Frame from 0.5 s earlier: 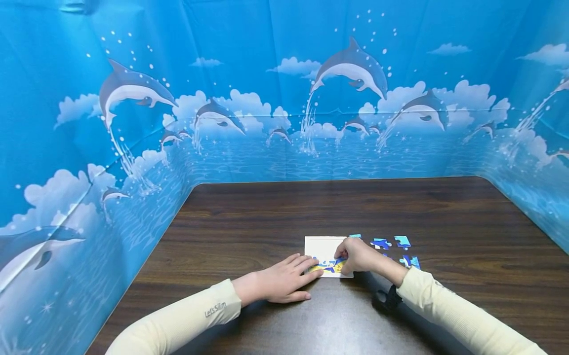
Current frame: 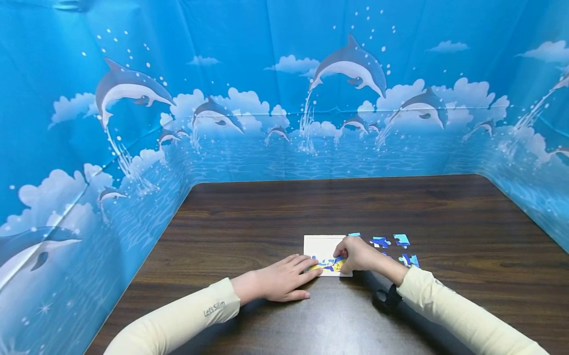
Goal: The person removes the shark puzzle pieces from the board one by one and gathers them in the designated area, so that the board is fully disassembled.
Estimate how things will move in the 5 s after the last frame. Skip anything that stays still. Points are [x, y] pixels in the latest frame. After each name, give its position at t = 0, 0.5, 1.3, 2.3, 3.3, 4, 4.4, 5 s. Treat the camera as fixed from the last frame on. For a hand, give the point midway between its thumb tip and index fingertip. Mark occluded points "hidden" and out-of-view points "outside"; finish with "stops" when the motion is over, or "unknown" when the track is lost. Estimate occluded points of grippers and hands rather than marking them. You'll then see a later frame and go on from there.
yellow and blue corner puzzle piece: [339, 264] [339, 263] [337, 263] [338, 263] [339, 263] [338, 261] [338, 261] [351, 250]
right hand: [333, 266] [334, 265] [332, 265] [331, 264] [332, 264] [332, 263] [332, 263] [344, 253]

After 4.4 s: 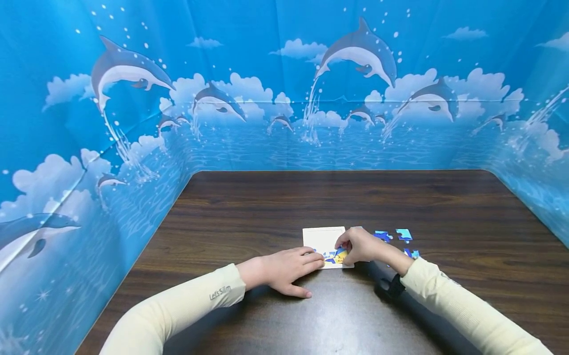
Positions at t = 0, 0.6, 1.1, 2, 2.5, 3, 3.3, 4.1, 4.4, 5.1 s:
yellow and blue corner puzzle piece: [340, 255] [354, 245] [357, 243] [424, 283] [420, 280] [420, 280] [420, 280] hidden hidden hidden
right hand: [334, 257] [346, 247] [351, 243] [414, 278] [413, 273] [390, 253] [369, 239] [335, 244] [324, 247] [325, 261]

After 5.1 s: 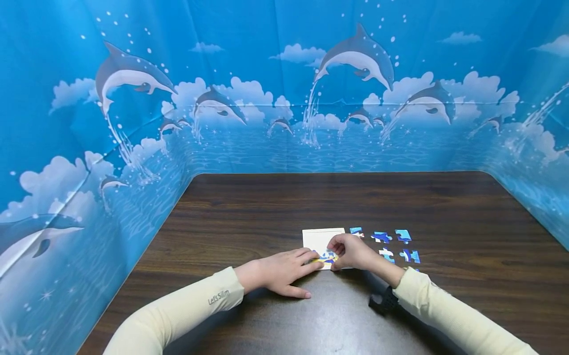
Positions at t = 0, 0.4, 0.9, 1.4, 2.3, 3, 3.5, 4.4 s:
blue, white and yellow edge puzzle piece: [328, 258] [327, 258] [328, 258] [328, 257] [328, 256] [334, 250] [342, 246] [378, 265]
left hand: [312, 280] [310, 280] [306, 281] [301, 280] unknown
right hand: [324, 261] [324, 263] [325, 262] [325, 261] [324, 261] [330, 251] [337, 248] [375, 267]

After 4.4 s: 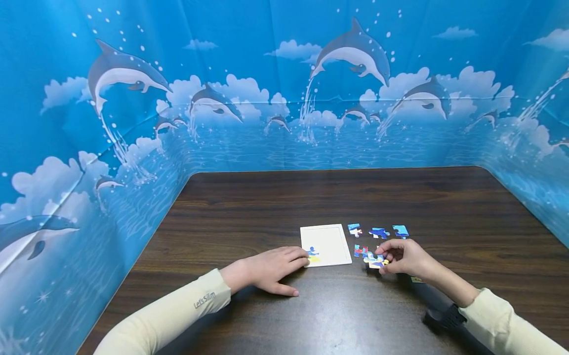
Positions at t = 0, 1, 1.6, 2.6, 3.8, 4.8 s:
blue, white and yellow edge puzzle piece: [375, 261] [392, 272] [391, 273] [391, 273] hidden hidden
right hand: [372, 263] [387, 277] [386, 274] [359, 245] [312, 250] [308, 260]

